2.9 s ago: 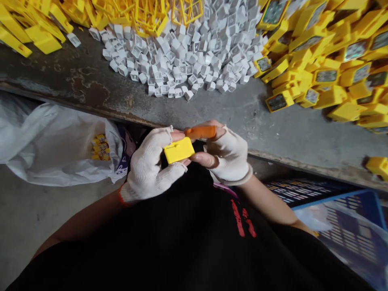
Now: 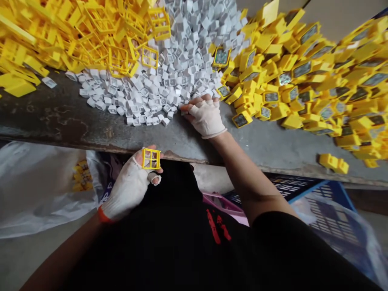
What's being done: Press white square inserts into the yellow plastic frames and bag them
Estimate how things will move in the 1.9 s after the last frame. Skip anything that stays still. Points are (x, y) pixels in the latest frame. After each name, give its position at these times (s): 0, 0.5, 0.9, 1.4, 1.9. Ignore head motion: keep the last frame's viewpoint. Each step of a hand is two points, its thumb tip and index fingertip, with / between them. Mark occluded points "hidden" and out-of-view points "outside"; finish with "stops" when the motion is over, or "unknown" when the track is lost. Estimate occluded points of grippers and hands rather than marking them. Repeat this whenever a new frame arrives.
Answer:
yellow four-slot plastic frame: (151, 158) (159, 162) (152, 159) (159, 172) (159, 171)
white square insert: hidden (158, 169) (149, 164) (156, 176) (155, 175)
left hand: (145, 149)/(152, 149) (158, 158)/(159, 152) (145, 151)/(150, 149) (160, 166)/(163, 164) (159, 165)/(158, 165)
right hand: (184, 114)/(181, 109) (164, 178)/(156, 172) (168, 121)/(162, 122) (172, 172)/(164, 167) (166, 176)/(165, 182)

